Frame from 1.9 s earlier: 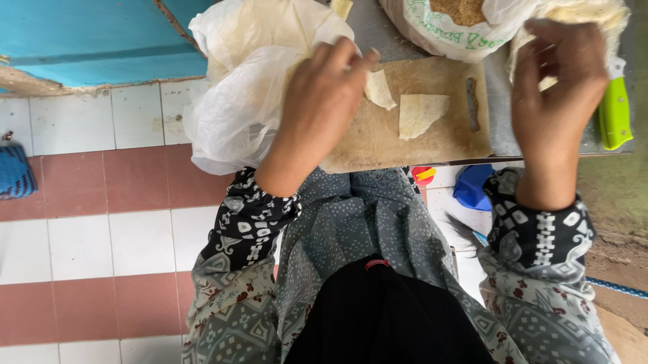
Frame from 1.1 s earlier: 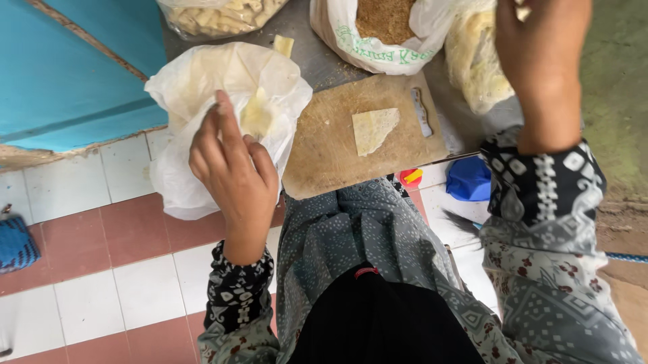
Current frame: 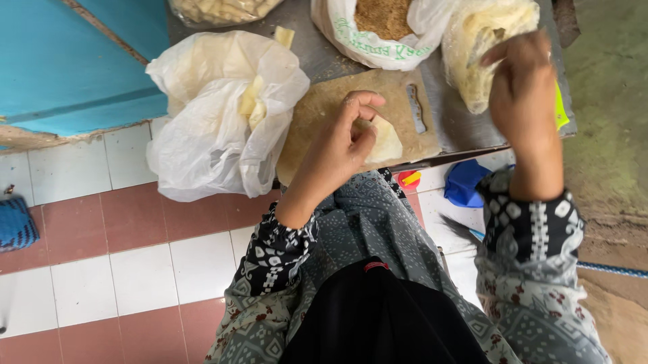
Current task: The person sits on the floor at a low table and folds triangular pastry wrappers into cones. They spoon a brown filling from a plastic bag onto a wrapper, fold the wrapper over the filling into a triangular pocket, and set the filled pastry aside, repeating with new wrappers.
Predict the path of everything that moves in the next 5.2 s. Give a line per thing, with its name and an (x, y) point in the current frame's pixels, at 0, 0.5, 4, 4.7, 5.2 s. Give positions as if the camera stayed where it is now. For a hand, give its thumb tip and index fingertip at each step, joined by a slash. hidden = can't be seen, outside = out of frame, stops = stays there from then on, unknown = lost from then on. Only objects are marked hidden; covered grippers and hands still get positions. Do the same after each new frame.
triangular pale pastry wrapper: (383, 141) (354, 135) (355, 128) (357, 125) (361, 123)
cream plastic spoon: hidden outside (417, 15) (382, 119) (373, 123)
left hand: (367, 130)/(368, 102) (349, 137)/(335, 100) (337, 132)/(332, 118) (343, 134)/(333, 115) (351, 130)/(342, 107)
right hand: (503, 73)/(483, 67) (378, 137)/(355, 114) outside (425, 106)/(419, 109) (422, 127)/(411, 129)

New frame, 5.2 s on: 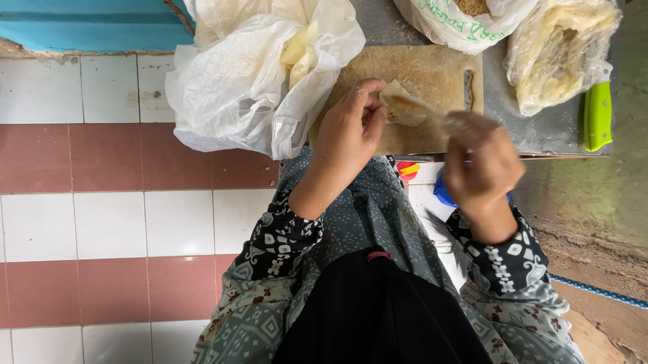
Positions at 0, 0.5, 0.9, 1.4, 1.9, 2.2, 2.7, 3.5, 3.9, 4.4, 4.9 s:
triangular pale pastry wrapper: (402, 104) (400, 107) (396, 103) (398, 104) (393, 102) (396, 100) (394, 99) (390, 100) (394, 97) (394, 95) (387, 98)
left hand: (382, 110)/(381, 84) (383, 116)/(383, 85) (384, 114)/(383, 107) (386, 114)/(384, 108) (386, 116)/(385, 99) (389, 115)/(389, 110) (386, 130)/(389, 116) (388, 114)/(384, 108) (387, 102)/(380, 101) (387, 106)/(383, 102) (383, 104)/(385, 80)
right hand: (464, 121)/(456, 121) (497, 16)/outside (413, 112)/(422, 110) (418, 115)/(427, 89) (405, 105)/(419, 67) (410, 106)/(414, 91) (405, 117)/(407, 107) (399, 109)/(409, 102) (398, 118)/(398, 106) (412, 97)/(413, 89) (393, 105)/(399, 83)

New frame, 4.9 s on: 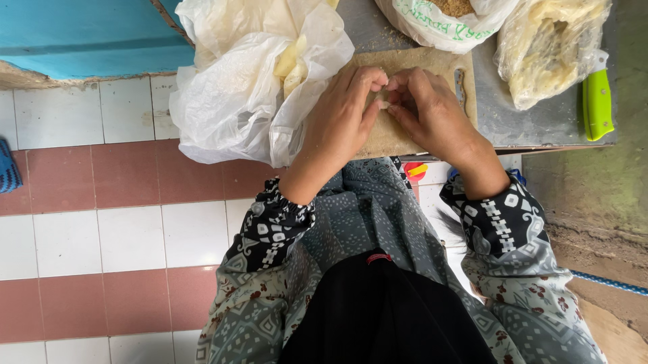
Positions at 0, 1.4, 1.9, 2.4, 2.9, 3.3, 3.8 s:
triangular pale pastry wrapper: (384, 100) (388, 83) hidden hidden hidden hidden hidden
yellowish pastry wrapper piece: (290, 61) (290, 61) (290, 61) (290, 61) (320, 35) (355, 57) (360, 96)
left hand: (381, 106)/(380, 83) (260, 115)/(236, 97) (244, 125)/(223, 111) (267, 117)/(258, 101) (283, 97)/(272, 76) (362, 90)/(328, 42) (350, 99)/(341, 68)
right hand: (391, 107)/(395, 85) (395, 86)/(387, 27) unknown

